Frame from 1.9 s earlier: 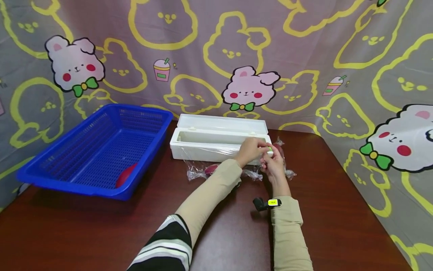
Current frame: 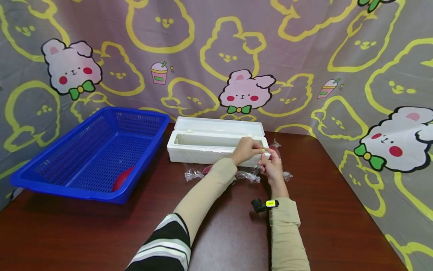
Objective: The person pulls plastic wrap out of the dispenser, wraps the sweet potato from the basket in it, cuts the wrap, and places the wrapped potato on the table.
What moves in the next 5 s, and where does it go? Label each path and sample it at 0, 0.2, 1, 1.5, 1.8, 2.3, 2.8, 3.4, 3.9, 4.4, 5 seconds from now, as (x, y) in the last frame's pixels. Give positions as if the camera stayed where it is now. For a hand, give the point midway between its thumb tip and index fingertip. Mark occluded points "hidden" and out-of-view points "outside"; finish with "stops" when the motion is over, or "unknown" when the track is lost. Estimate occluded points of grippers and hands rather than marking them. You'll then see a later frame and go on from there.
green slide cutter: (265, 151) (265, 150) (263, 150) (261, 150) (261, 149) (257, 150) (254, 150) (249, 149) (248, 149) hidden hidden
left hand: (264, 151) (263, 151) (262, 152) (264, 151) (264, 151) (260, 151) (254, 152) (254, 150) (252, 149) (239, 148) (224, 149)

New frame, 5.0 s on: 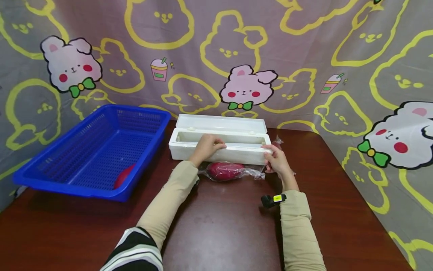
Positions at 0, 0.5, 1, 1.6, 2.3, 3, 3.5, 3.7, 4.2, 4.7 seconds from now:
green slide cutter: hidden hidden (189, 142) (183, 142) (174, 141) stops
sweet potato in plastic wrap: (225, 171) (225, 171) (225, 171) (225, 171) (225, 171) (225, 171) (230, 177) (229, 189) stops
left hand: (225, 146) (202, 142) (194, 142) (183, 139) (176, 154) (191, 158) (191, 171) (188, 177) (217, 176) (222, 191)
right hand: (263, 150) (263, 150) (263, 150) (263, 149) (263, 151) (261, 152) (266, 163) (264, 173) (252, 183) (242, 195)

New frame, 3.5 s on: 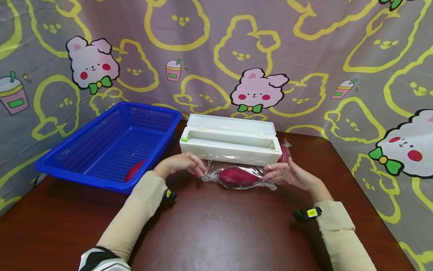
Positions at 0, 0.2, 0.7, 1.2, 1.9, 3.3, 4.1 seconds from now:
sweet potato in plastic wrap: (239, 176) (238, 188) (239, 187) (239, 186) (240, 185) (240, 194) (239, 201)
left hand: (201, 169) (198, 174) (225, 175) (230, 190) (224, 178) (217, 192) (218, 191)
right hand: (274, 164) (273, 174) (260, 184) (249, 195) (257, 185) (254, 196) (260, 209)

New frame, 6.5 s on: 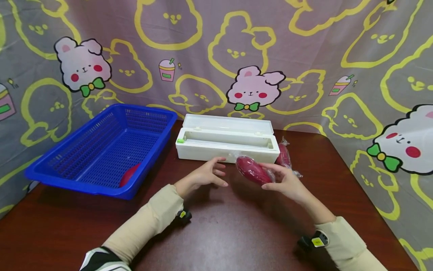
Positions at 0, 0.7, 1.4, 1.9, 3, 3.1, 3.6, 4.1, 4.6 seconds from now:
sweet potato in plastic wrap: (254, 171) (301, 147) (303, 154) (299, 159) (305, 157) stops
left hand: (226, 171) (230, 179) (231, 179) (230, 180) (199, 141) (198, 142) (195, 143) (195, 140) (193, 138)
right hand: (261, 175) (308, 152) (308, 159) (303, 162) (275, 145) (272, 145) (269, 149) (268, 148) (266, 145)

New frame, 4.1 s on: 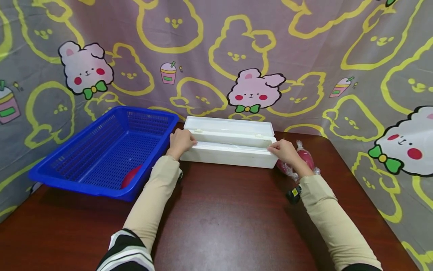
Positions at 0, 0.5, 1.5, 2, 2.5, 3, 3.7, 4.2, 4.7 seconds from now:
clear plastic wrap sheet: (233, 146) (231, 144) (231, 140) (232, 140) (230, 140) (230, 139) (230, 137) (230, 135) (231, 134)
left hand: (196, 142) (194, 139) (194, 134) (195, 133) (194, 131) (192, 128) (192, 125) (191, 122) (190, 119)
right hand: (269, 150) (267, 147) (269, 141) (268, 139) (267, 139) (268, 135) (269, 132) (270, 129) (273, 127)

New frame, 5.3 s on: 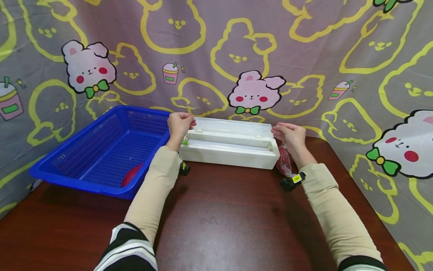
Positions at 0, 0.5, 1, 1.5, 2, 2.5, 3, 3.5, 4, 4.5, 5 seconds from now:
clear plastic wrap sheet: (233, 131) (233, 129) (233, 127) (234, 126) (235, 125) (234, 124) (235, 122) (235, 121) (235, 120) (236, 118) (236, 116)
left hand: (193, 115) (193, 112) (193, 108) (192, 105) (193, 102) (192, 101) (192, 99) (191, 96) (190, 93) (191, 90) (190, 87)
right hand: (277, 124) (280, 120) (283, 118) (283, 115) (284, 112) (285, 109) (286, 107) (287, 104) (288, 101) (289, 98) (291, 95)

